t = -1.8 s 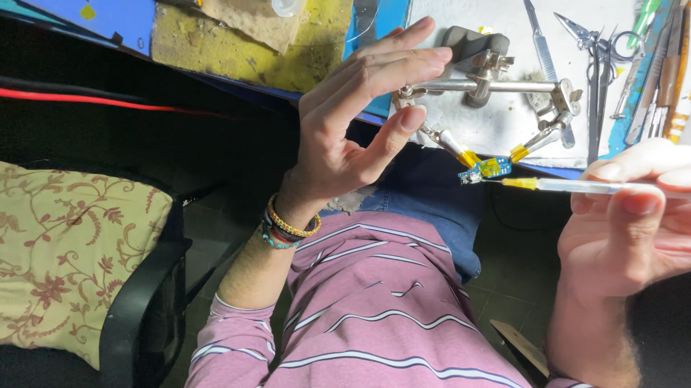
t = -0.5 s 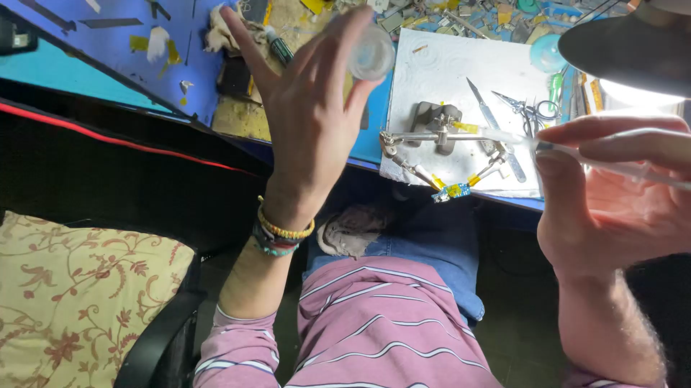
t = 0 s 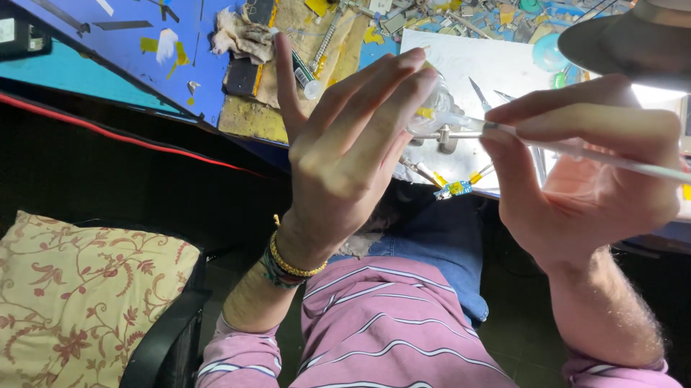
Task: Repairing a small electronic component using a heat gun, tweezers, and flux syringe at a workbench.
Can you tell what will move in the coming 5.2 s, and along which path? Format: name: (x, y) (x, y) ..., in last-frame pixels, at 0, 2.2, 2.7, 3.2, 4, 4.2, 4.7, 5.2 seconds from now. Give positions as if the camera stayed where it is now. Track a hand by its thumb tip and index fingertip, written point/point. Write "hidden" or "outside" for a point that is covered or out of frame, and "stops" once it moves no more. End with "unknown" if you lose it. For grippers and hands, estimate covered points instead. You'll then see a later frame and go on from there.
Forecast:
flux syringe with yellow tip: (545, 144) (494, 292) (585, 226) (543, 183) (595, 303) (510, 295) (492, 281) (492, 282)
small clear flux jar: (429, 103) hidden (362, 77) (430, 125) (353, 79) (366, 90) stops
right hand: (498, 111)/(532, 131) (478, 303)/(494, 311) (601, 235)/(616, 234) (508, 151)/(528, 168) (605, 346)/(591, 317) (504, 292)/(533, 310) (484, 282)/(507, 295) (482, 285)/(507, 299)

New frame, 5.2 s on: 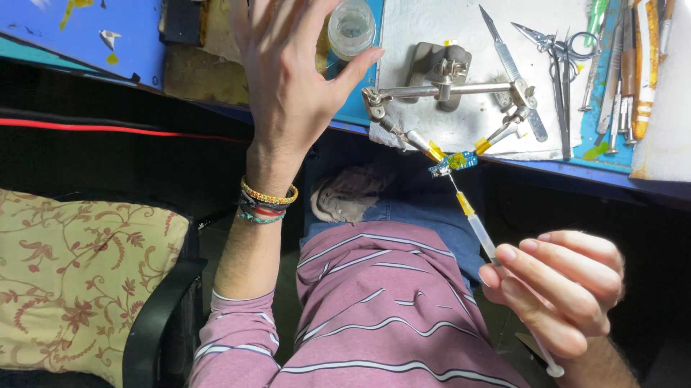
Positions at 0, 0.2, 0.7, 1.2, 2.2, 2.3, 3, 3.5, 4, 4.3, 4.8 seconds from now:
flux syringe with yellow tip: (496, 259) (501, 259) (558, 272) (622, 133) (629, 98) (617, 97) (587, 80) stops
metal helping-hands clamp stand: (445, 89) (445, 89) (445, 89) (445, 89) (473, 96) (482, 96) (498, 82) stops
small blue circuit board: (453, 164) (453, 164) (453, 164) (453, 164) (497, 169) (508, 169) (528, 164) stops
left hand: (382, 43)/(342, 5) (382, 43)/(344, 3) (380, 43)/outside (336, 71)/(344, 45) (425, 115)/(425, 95) (418, 112)/(420, 85) (350, 175)/(358, 167) (440, 200)/(454, 203) (465, 187)/(477, 183) (479, 196)/(496, 201) (514, 193)/(528, 188)
right hand: (485, 273)/(514, 292) (488, 272)/(517, 291) (558, 289)/(599, 304) (587, 123)/(597, 95) (638, 88)/(610, 55) (644, 102)/(605, 52) (674, 309)/(657, 286) outside (591, 166)/(584, 172) (610, 163)/(600, 169) (615, 169)/(629, 148)

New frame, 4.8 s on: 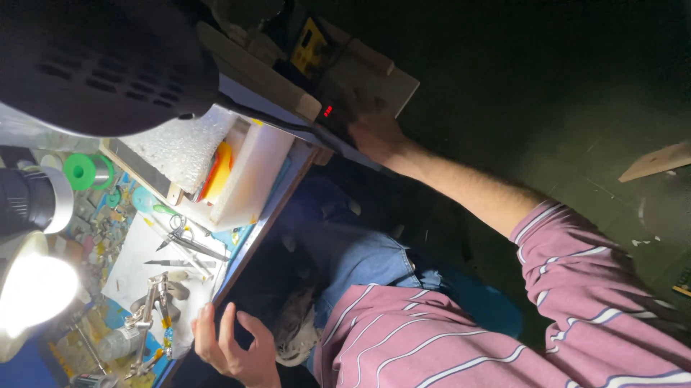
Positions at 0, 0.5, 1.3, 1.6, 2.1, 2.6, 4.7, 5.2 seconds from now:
left hand: (233, 313)/(229, 307) (237, 304)/(222, 298) (236, 299)/(221, 297) (238, 298)/(223, 296) (238, 297)/(222, 296) (238, 296)/(223, 295) (248, 335)/(241, 329) outside/(237, 353)
right hand: (357, 132)/(344, 117) (347, 129)/(334, 116) (354, 134)/(344, 122) (348, 133)/(334, 110) (342, 133)/(329, 112) (335, 131)/(325, 116) unknown

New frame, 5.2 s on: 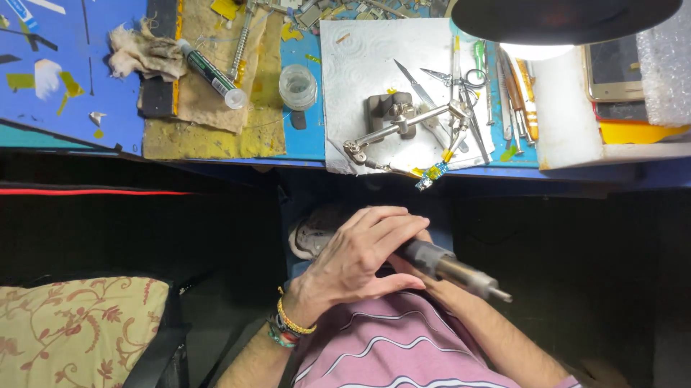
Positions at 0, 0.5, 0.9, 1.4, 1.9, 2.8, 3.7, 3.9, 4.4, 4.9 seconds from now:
hot air gun handpiece: (443, 265) (345, 227) (389, 211) (401, 203) (396, 199) (401, 198) (399, 190) stops
black tweezers: (474, 129) (474, 129) (467, 102) (493, 117) (530, 110) (542, 101) (544, 138) (543, 149) (546, 143) (544, 142)
left hand: (422, 277)/(423, 222) (366, 236)/(359, 209) (403, 224)/(390, 193) (408, 218)/(400, 185) (403, 216)/(393, 182) (405, 215)/(395, 184) (403, 208)/(393, 177) stops
right hand: (396, 256)/(395, 226) (490, 149)/(494, 146) (477, 115)/(484, 117) (515, 126)/(510, 94) (503, 110)/(523, 83) (548, 102)/(551, 94) (525, 129)/(548, 137) (515, 134)/(540, 139) (522, 130)/(551, 142) (519, 133)/(557, 137)

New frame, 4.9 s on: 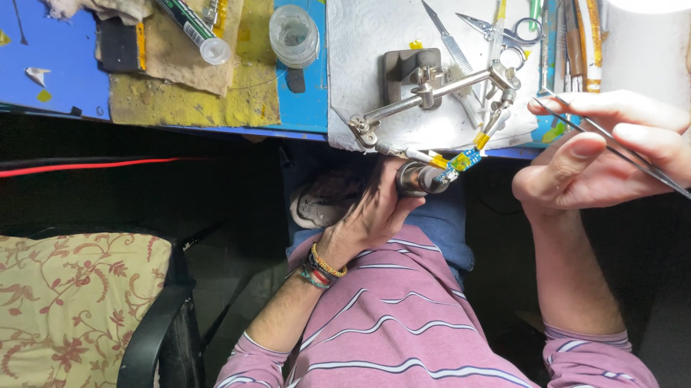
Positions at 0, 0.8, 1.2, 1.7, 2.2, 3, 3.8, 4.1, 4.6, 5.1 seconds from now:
right hand: (591, 135)/(637, 145) (589, 135)/(636, 139) (588, 136)/(635, 145) (589, 135)/(654, 135) (587, 135)/(636, 140) (586, 138)/(648, 138) (584, 138)/(630, 142) (585, 138)/(624, 141) (585, 135)/(619, 144) (585, 135)/(619, 143)

